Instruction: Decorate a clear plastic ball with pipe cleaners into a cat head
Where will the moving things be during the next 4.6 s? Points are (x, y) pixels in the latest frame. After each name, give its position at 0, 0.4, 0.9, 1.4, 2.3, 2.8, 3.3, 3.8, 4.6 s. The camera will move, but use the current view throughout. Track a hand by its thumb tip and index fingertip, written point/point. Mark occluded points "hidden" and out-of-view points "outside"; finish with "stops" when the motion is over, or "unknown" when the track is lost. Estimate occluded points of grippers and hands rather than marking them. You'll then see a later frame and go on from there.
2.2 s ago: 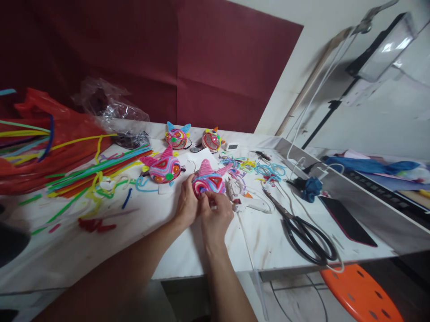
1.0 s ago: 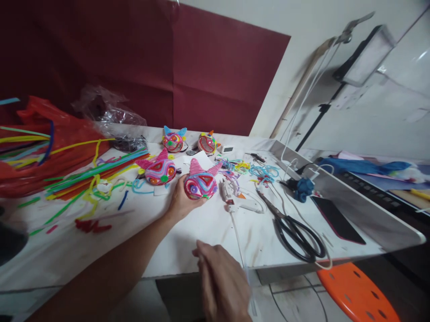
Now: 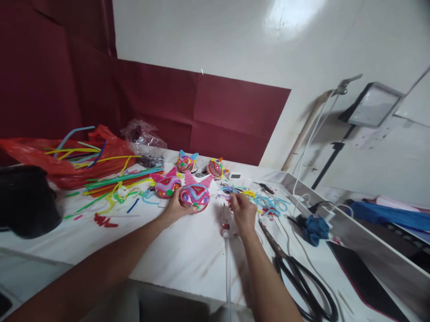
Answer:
right hand: (232, 193)/(230, 197) (228, 200)/(227, 204) (227, 200)/(228, 205) (227, 199)/(226, 203) (221, 208)/(215, 207) (223, 206)/(217, 206) (237, 203)/(233, 198) (239, 200)/(238, 200) (206, 209)/(207, 218)

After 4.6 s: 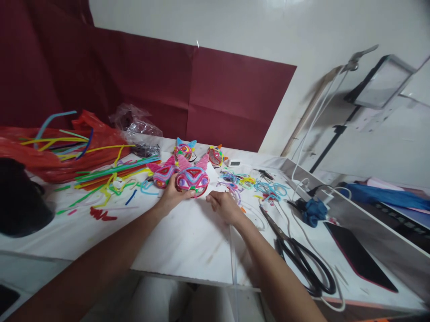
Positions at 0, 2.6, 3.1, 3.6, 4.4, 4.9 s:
left hand: (195, 191)/(183, 175) (200, 198)/(187, 176) unknown
right hand: (207, 198)/(209, 207) (207, 201)/(207, 206) (208, 194)/(207, 194) (207, 194)/(207, 195) (236, 245)/(229, 252) unknown

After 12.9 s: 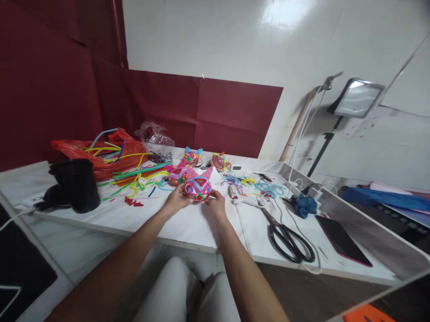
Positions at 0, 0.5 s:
pink pipe-cleaner cat head with light blue trim: (198, 188) (212, 184)
left hand: (195, 200)/(189, 186) (208, 196)/(206, 183)
right hand: (206, 198)/(205, 191) (217, 195)/(217, 189)

